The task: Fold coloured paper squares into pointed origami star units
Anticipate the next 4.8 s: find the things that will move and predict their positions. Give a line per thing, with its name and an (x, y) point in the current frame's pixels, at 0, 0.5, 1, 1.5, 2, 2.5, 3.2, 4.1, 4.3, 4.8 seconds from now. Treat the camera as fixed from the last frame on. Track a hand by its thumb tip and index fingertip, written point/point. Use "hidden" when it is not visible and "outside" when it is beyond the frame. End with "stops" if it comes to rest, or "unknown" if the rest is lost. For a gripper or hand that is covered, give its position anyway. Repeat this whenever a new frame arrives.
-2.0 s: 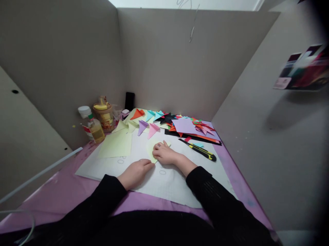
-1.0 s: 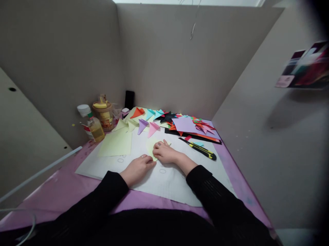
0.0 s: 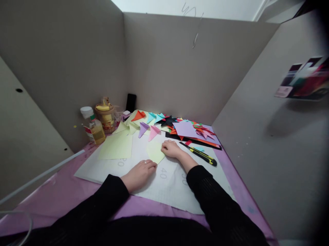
left hand: (153, 172)/(158, 171) (155, 175)/(157, 174) (158, 180)/(159, 174) (158, 180)/(159, 175) (152, 186)/(154, 183) (154, 168)/(160, 164) (155, 169)/(161, 168) (152, 171)/(161, 168) (145, 162)/(149, 151) (148, 152)/(150, 141)
right hand: (163, 149)/(164, 151) (162, 149)/(163, 150) (167, 168)/(158, 162) (168, 165)/(159, 158) (166, 169)/(157, 165) (168, 172)/(155, 170) (167, 168)/(157, 164) (175, 155)/(168, 144) (166, 166)/(157, 159) (167, 165)/(158, 160)

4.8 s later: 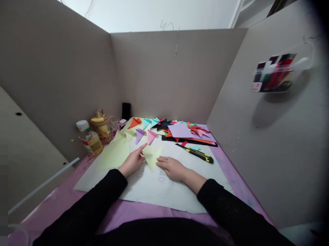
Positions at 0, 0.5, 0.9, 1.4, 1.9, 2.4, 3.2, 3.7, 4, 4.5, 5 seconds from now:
left hand: (144, 158)/(146, 147) (142, 166)/(144, 167) (144, 160)/(143, 162) (149, 158)/(146, 159) (149, 159)/(147, 159) (148, 158)/(146, 159) (148, 157)/(146, 158) (147, 156)/(142, 154) (141, 152)/(137, 147) (154, 193)/(159, 173) (141, 165)/(142, 158)
right hand: (165, 169)/(155, 164) (160, 170)/(151, 167) (159, 175)/(154, 176) (161, 173)/(155, 175) (161, 172)/(154, 173) (159, 174)/(154, 175) (160, 177)/(155, 178) stops

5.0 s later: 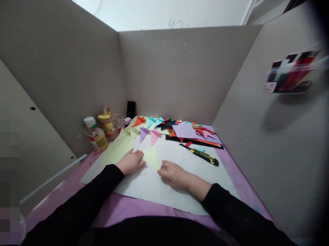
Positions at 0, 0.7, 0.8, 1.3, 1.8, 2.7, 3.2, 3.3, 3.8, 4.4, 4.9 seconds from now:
left hand: (145, 162)/(145, 156) (150, 153)/(149, 153) (150, 153)/(149, 154) (151, 154)/(149, 155) (151, 153)/(150, 154) (149, 153)/(147, 142) (140, 153)/(138, 142) (137, 150)/(135, 140) (156, 158)/(157, 149) (151, 155)/(155, 153) (150, 158)/(152, 150)

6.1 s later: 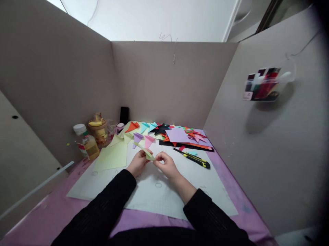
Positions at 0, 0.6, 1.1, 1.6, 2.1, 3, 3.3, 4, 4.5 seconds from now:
pale yellow-green folded origami paper: (146, 151) (149, 144) (149, 145) (146, 145) (141, 142) (171, 143) (159, 147) (162, 146) (163, 146)
left hand: (153, 157)/(151, 154) (154, 155)/(154, 154) (156, 155)/(156, 154) (154, 155)/(154, 153) (149, 150)/(149, 148) (158, 159)/(155, 156) (154, 155)/(154, 155) (155, 158)/(154, 156) (158, 160)/(157, 156)
right hand: (154, 161)/(155, 160) (158, 155)/(157, 155) (157, 155)/(161, 154) (155, 158)/(157, 156) (154, 161)/(156, 158) (167, 148)/(169, 154) (158, 154)/(159, 156) stops

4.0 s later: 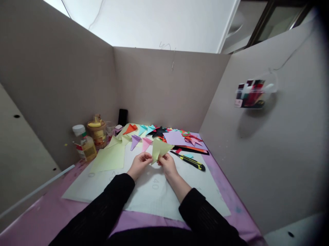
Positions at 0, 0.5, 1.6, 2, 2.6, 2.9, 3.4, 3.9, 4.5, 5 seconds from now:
pale yellow-green folded origami paper: (160, 148) (161, 148) (158, 150) (151, 150) (151, 150) (138, 146) (144, 150) (148, 162) (153, 170) (151, 165)
left hand: (153, 159)/(151, 158) (155, 161)/(155, 158) (154, 159)/(153, 159) (147, 153)/(146, 156) (152, 158)/(150, 152) (143, 151)/(141, 147) (138, 148)/(136, 146) (136, 145)/(145, 148) (150, 165)/(152, 160) (148, 159)/(149, 155)
right hand: (158, 155)/(159, 156) (157, 155)/(158, 156) (155, 158)/(156, 158) (150, 166)/(151, 168) (150, 167)/(154, 169) (149, 168)/(152, 170) (152, 163)/(155, 166) (163, 162)/(165, 162) (162, 157)/(163, 154) (156, 165)/(153, 162)

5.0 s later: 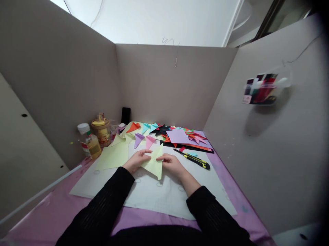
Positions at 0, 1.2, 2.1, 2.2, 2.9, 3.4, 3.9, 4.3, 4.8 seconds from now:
pale yellow-green folded origami paper: (155, 163) (160, 151) (162, 148) (162, 147) (157, 150) (156, 150) (158, 149) (168, 144) (157, 160)
left hand: (152, 157)/(152, 153) (150, 156)/(149, 155) (151, 153)/(148, 154) (151, 152)/(147, 153) (158, 160)/(152, 148) (157, 157)/(154, 151) (156, 157)/(153, 152) (152, 156)/(149, 152) (153, 154)/(152, 150)
right hand: (160, 163)/(157, 160) (166, 155)/(166, 152) (166, 152)/(169, 154) (167, 151)/(171, 152) (162, 154)/(167, 153) (157, 157)/(164, 150) (165, 152)/(172, 149) (175, 148)/(182, 147) (164, 155)/(168, 150)

